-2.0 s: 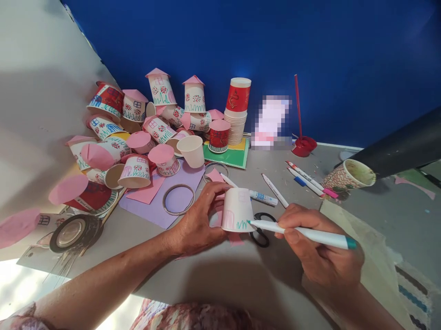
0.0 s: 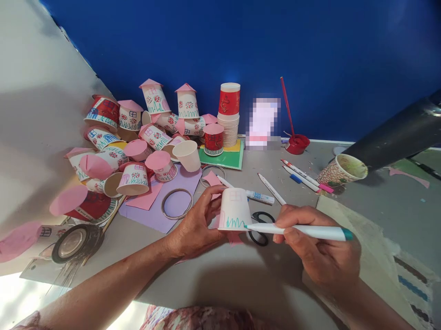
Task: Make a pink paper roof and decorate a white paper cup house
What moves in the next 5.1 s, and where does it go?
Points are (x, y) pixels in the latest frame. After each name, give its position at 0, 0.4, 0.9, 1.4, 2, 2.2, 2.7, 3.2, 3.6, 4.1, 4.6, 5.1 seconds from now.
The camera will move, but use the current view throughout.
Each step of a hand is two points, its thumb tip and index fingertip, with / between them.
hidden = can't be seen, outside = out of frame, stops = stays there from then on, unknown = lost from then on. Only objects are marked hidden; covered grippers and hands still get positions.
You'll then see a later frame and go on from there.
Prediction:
white paper cup with green grass drawing: (234, 209) (234, 209) (233, 205) (239, 213) (235, 211) (235, 212) (236, 212) (238, 210) (238, 208) (237, 207) (238, 209) (241, 221)
white marker with teal end: (300, 231) (301, 226) (306, 214) (264, 204) (297, 232) (296, 234) (295, 228) (303, 225) (307, 223) (308, 221) (294, 202) (260, 212)
left hand: (240, 238)/(230, 194) (238, 237)/(228, 193) (240, 238)/(225, 189) (241, 254)/(232, 189) (235, 241)/(235, 192) (235, 244)/(235, 194) (235, 241)/(234, 196) (233, 238)/(232, 193) (235, 234)/(229, 191) (238, 236)/(230, 190) (241, 242)/(232, 191) (240, 249)/(240, 196)
right hand: (283, 226)/(277, 230) (286, 222)/(279, 230) (293, 212)/(283, 209) (243, 241)/(251, 191) (278, 232)/(271, 229) (273, 234)/(267, 232) (277, 229)/(271, 229) (283, 225)/(276, 227) (288, 221)/(281, 225) (296, 215)/(283, 225) (272, 218)/(271, 189) (245, 244)/(244, 198)

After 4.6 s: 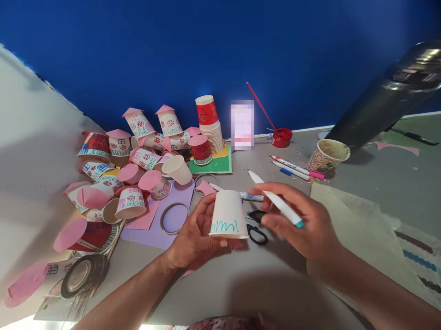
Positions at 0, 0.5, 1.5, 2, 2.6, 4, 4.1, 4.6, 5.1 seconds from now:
white paper cup with green grass drawing: (228, 214) (234, 225) (229, 218) (230, 216) (230, 214) (231, 215) (231, 215) (231, 214) (228, 212)
white marker with teal end: (276, 199) (252, 213) (278, 225) (282, 220) (292, 213) (289, 217) (287, 217) (288, 215) (295, 194)
left hand: (232, 247)/(222, 197) (235, 254)/(229, 201) (233, 246)/(225, 202) (232, 243)/(222, 202) (231, 242)/(219, 201) (233, 242)/(223, 199) (234, 243)/(222, 199) (234, 241)/(221, 199) (230, 233)/(217, 196)
right hand: (257, 218)/(254, 190) (243, 248)/(234, 202) (263, 228)/(256, 231) (266, 222)/(259, 228) (277, 210)/(269, 221) (274, 214)/(267, 225) (273, 214)/(267, 227) (274, 210)/(267, 224) (281, 192)/(273, 189)

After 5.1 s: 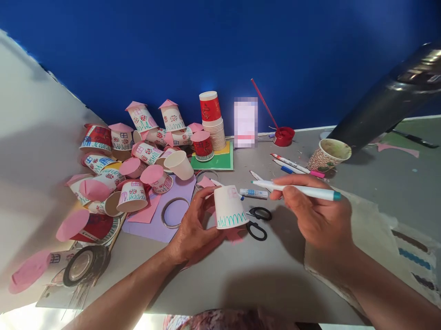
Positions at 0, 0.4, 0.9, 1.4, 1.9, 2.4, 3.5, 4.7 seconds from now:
white paper cup with green grass drawing: (229, 207) (222, 197) (216, 194) (215, 194) (218, 194) (212, 197) (222, 209) (238, 213)
white marker with teal end: (296, 190) (272, 176) (269, 167) (277, 172) (281, 168) (274, 177) (271, 233) (268, 198)
left hand: (231, 227)/(219, 191) (222, 219)/(210, 186) (217, 206)/(203, 183) (216, 209)/(201, 183) (215, 213)/(204, 182) (211, 212)/(202, 182) (230, 226)/(216, 190) (231, 248)/(222, 192)
right hand: (283, 187)/(275, 185) (263, 189)/(262, 170) (273, 181)/(264, 172) (282, 183)/(275, 181) (281, 180)/(274, 175) (274, 193)/(264, 173) (250, 233)/(240, 232) (246, 239)/(246, 188)

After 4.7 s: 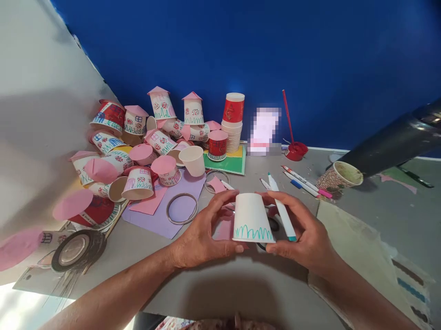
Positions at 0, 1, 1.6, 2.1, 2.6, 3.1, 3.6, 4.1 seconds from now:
white paper cup with green grass drawing: (252, 218) (230, 211) (231, 209) (229, 200) (228, 191) (213, 204) stops
white marker with teal end: (282, 208) (277, 195) (305, 208) stops
red paintbrush: (288, 118) (288, 118) (285, 113) (282, 112) (298, 112) (336, 107) (368, 122) (354, 131)
small red paint pot: (297, 151) (297, 151) (297, 151) (297, 151) (297, 151) (287, 147) (287, 147) (273, 162)
left hand: (246, 253)/(241, 194) (224, 220)/(240, 211) (227, 218)/(237, 194) unknown
right hand: (263, 246)/(268, 195) (294, 210)/(268, 196) (300, 134)/(302, 134) (286, 128)/(289, 121) (289, 130)/(293, 124) (321, 112)/(317, 123) (349, 124)/(337, 133) (335, 134)/(325, 143)

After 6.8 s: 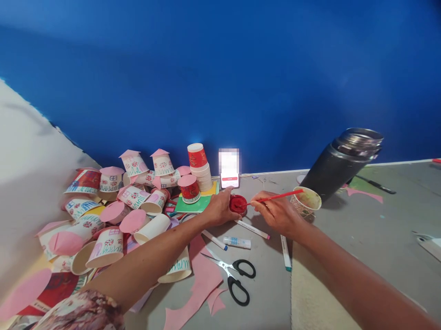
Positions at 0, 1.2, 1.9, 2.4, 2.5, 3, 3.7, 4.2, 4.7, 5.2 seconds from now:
white paper cup with green grass drawing: (177, 267) (177, 267) (177, 267) (177, 267) (177, 267) (177, 267) (188, 273) (197, 271) (203, 271) (199, 265)
red paintbrush: (273, 198) (282, 184) (277, 186) (298, 172) (297, 174) (306, 179) (280, 259) (234, 286) (240, 287) (257, 275)
left hand: (243, 218)/(237, 189) (243, 218)/(235, 189) (243, 218)/(235, 190) (241, 221)/(236, 189) (236, 216)/(236, 187) (188, 248)/(195, 205) (177, 304)/(178, 228) (193, 312)/(191, 236) (194, 304)/(191, 242) (197, 289)/(196, 244)
right hand: (253, 200)/(253, 209) (262, 190)/(262, 197) (259, 192)/(260, 200) (277, 173)/(277, 186) (277, 172)/(278, 184) (276, 178)/(269, 183) (234, 243)/(233, 212) (209, 295)/(202, 243) (212, 303)/(210, 242) (237, 263)/(223, 242)

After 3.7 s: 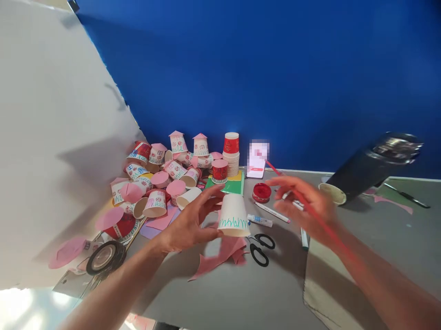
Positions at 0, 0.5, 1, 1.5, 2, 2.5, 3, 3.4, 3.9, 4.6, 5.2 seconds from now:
red paintbrush: (311, 213) (268, 232) (271, 235) (290, 224) (294, 207) (289, 215) (287, 216) (287, 213) (291, 212) (294, 211) (296, 208)
left hand: (225, 234)/(226, 186) (233, 245)/(235, 193) (230, 244)/(233, 199) (229, 239)/(231, 207) (223, 231)/(222, 200) (222, 234)/(225, 201) (223, 235)/(225, 202) stops
right hand: (274, 199)/(270, 181) (243, 239)/(244, 199) (244, 246)/(247, 203) (271, 217)/(259, 203) (284, 201)/(279, 206) (277, 210)/(272, 212) (271, 211)/(267, 217) (272, 208)/(270, 216) (275, 207)/(272, 215) (275, 205)/(272, 214) (278, 204)/(274, 213)

